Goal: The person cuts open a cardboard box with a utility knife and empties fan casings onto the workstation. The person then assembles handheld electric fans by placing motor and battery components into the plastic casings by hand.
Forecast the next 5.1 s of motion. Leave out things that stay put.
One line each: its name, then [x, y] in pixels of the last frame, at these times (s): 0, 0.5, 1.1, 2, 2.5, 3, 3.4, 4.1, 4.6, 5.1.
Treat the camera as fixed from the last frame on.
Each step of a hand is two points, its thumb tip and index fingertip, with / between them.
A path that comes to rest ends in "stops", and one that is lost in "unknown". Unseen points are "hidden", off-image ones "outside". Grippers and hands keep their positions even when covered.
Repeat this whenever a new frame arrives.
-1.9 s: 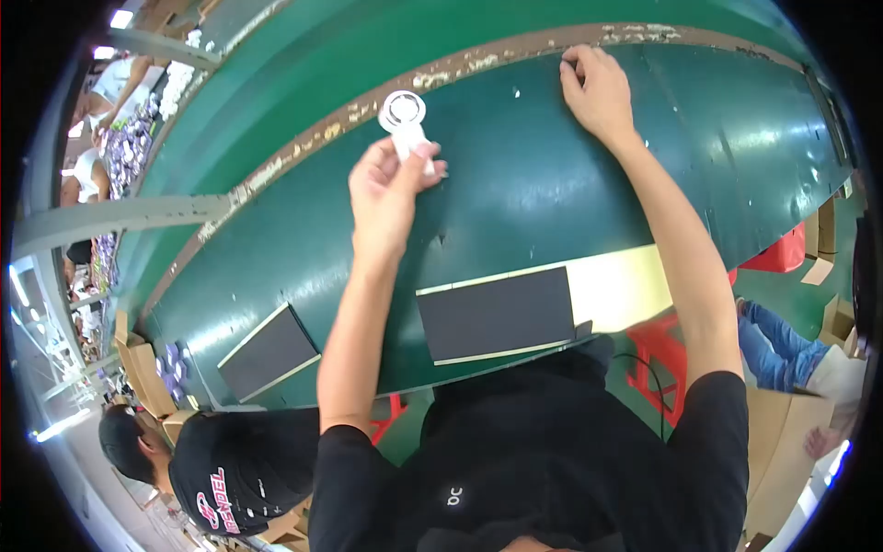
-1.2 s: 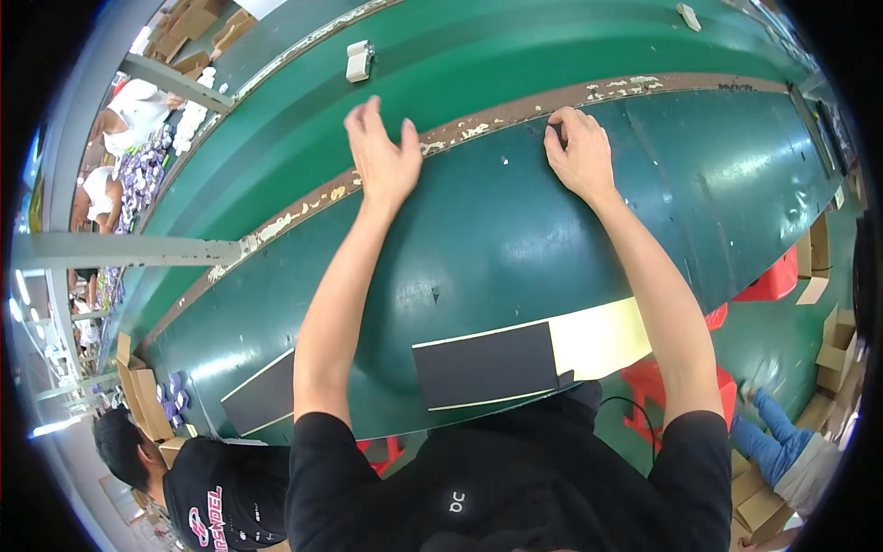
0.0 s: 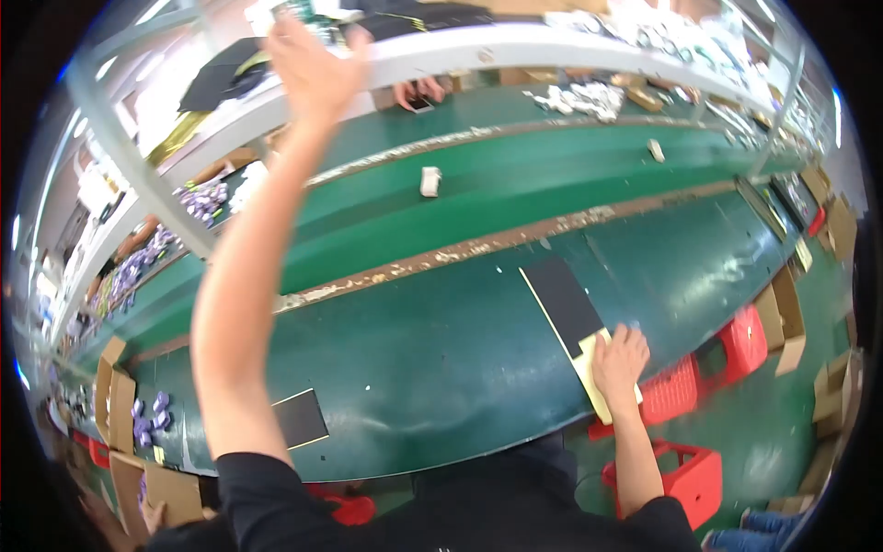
clear water bottle with green label: [306, 19] [251, 6] [501, 352] [491, 414] [434, 418] [396, 419] [338, 498] hidden hidden hidden
white bottle cap: hidden hidden [545, 341] [535, 394] [520, 280] [479, 278] [469, 278] stops
left hand: [367, 29]/[283, 12] [283, 13]/[270, 12] [499, 372]/[483, 325] [478, 439]/[484, 396] [437, 443]/[433, 388] [406, 405]/[356, 343] [346, 398]/[250, 402] unknown
right hand: [598, 339]/[620, 328] [541, 371]/[570, 333] [557, 343]/[574, 344] [518, 415]/[563, 382] [530, 267]/[511, 281] [486, 269]/[473, 284] [476, 269]/[471, 283] stops

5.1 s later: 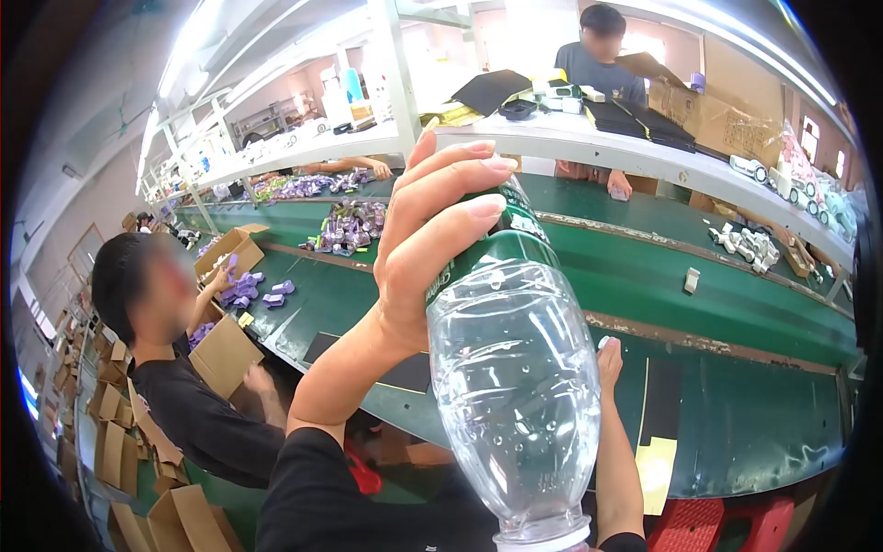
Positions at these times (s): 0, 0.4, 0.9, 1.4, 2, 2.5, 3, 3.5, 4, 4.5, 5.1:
clear water bottle with green label: [510, 331] [510, 328] [514, 332] [517, 335] [539, 382] [545, 387] [561, 397] [506, 173] [566, 82] [628, 164] hidden
white bottle cap: [604, 342] [606, 342] [605, 342] [632, 320] [589, 389] [589, 396] [606, 397] hidden hidden hidden hidden
right hand: [612, 338]/[603, 348] [612, 339]/[602, 349] [612, 339]/[602, 349] [642, 320]/[626, 323] [580, 410]/[589, 372] [579, 398]/[601, 397] [600, 383]/[622, 396] [634, 397]/[650, 386] [622, 439]/[657, 419] [695, 395]/[665, 362] [672, 387]/[632, 359]

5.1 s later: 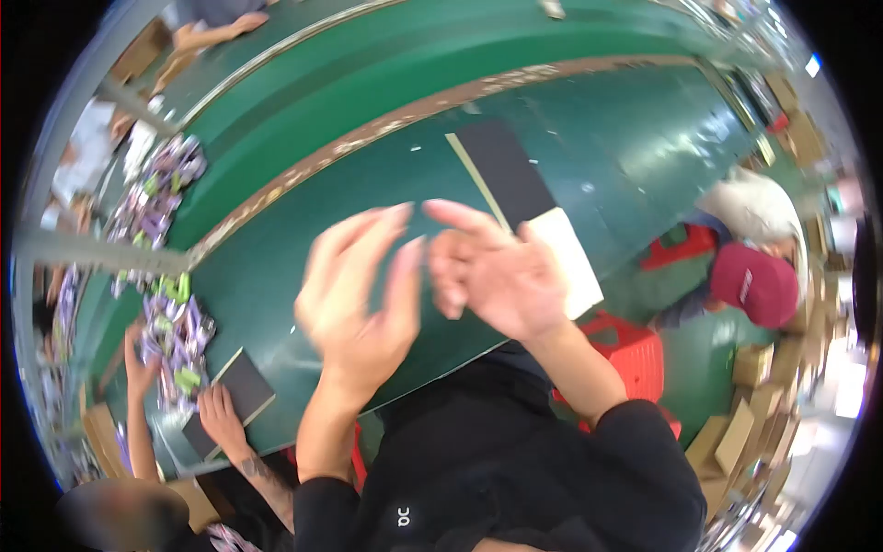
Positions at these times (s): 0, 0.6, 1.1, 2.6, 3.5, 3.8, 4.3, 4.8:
red plastic stool with textured seat: [628, 362] [628, 362] [628, 362] [657, 386] [639, 443] [673, 448] stops
left hand: [397, 241]/[401, 209] [381, 396]/[371, 386] [364, 411]/[359, 397] [440, 418]/[429, 378] [522, 359]/[541, 335] [532, 360]/[549, 336] [529, 331]/[535, 333] [530, 340]/[533, 337]
right hand: [536, 212]/[429, 205] [351, 269]/[351, 226] [354, 273]/[364, 256] [644, 367]/[673, 371] [617, 442]/[643, 438] [610, 371]/[630, 364] [545, 246]/[572, 240] [603, 238]/[595, 238]

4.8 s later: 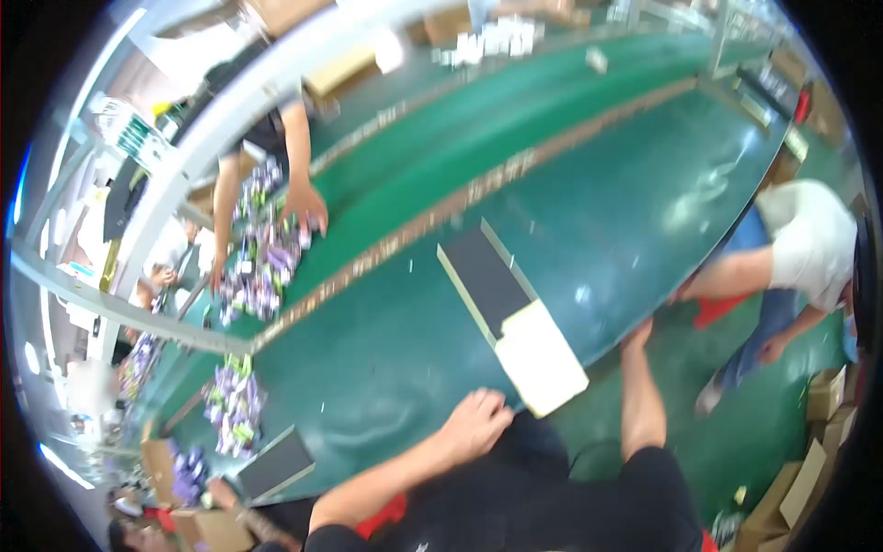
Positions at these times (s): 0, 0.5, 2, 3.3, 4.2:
right hand: [629, 307]/[623, 308] [685, 168]/[682, 165] [577, 140]/[593, 151] [604, 195]/[610, 204] [599, 196]/[610, 208]

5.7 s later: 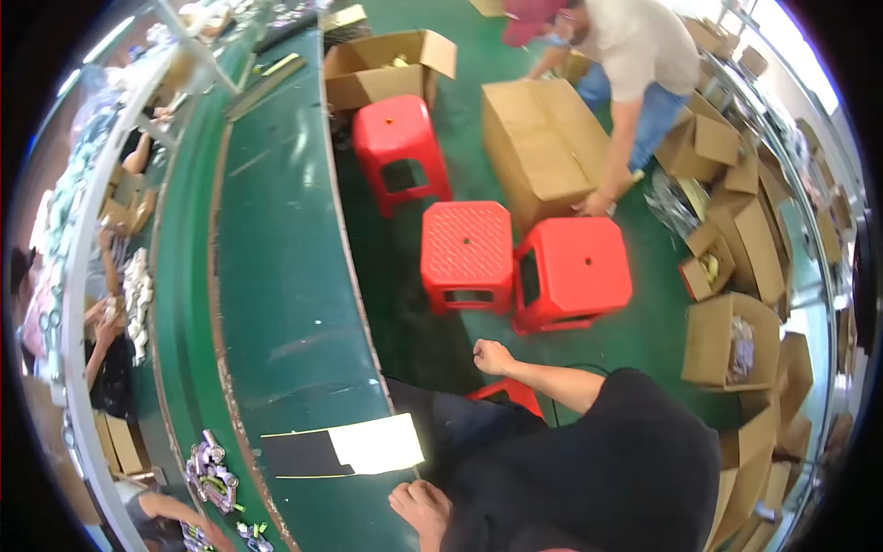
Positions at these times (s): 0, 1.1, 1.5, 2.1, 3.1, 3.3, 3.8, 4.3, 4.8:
left hand: [428, 488]/[424, 485] [419, 474]/[363, 463] [418, 475]/[365, 462] [415, 476]/[362, 465] [418, 477]/[363, 461] [414, 475]/[362, 462] [415, 478]/[361, 464] [415, 483]/[354, 473] [415, 483]/[350, 482]
right hand: [478, 359]/[478, 354] [491, 379]/[496, 378] [502, 378]/[506, 379] [480, 385]/[484, 382] [357, 411]/[378, 412] [341, 404]/[362, 406] [312, 387]/[334, 383] [311, 390]/[329, 386] [264, 525]/[263, 524]

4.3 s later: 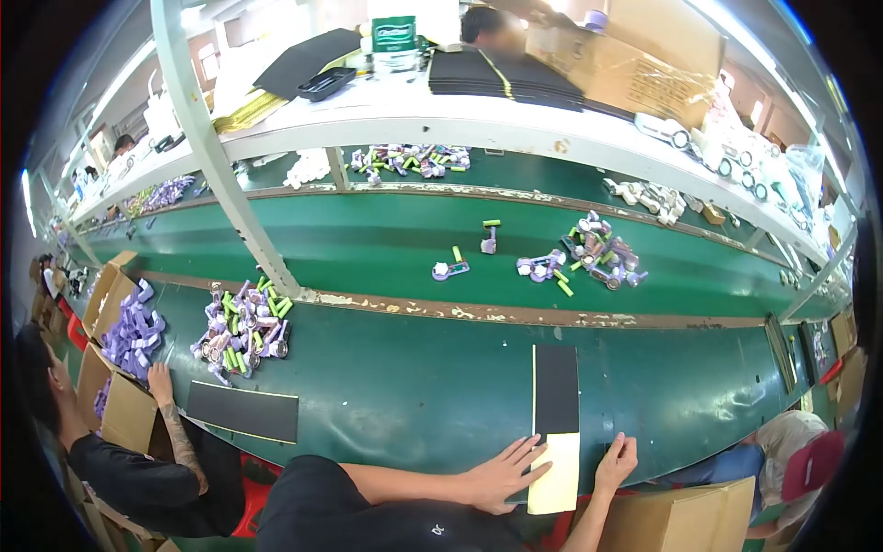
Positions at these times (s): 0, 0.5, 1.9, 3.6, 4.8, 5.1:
left hand: [514, 504]/[552, 461] [513, 503]/[548, 457] [362, 61]/[359, 44] [511, 297]/[473, 213] [676, 535]/[695, 515] [676, 535]/[695, 514]
right hand: [622, 435]/[618, 449] [540, 350]/[545, 354] [530, 414]/[539, 419] [565, 478]/[580, 419] [734, 510]/[742, 502] [728, 513]/[737, 507]

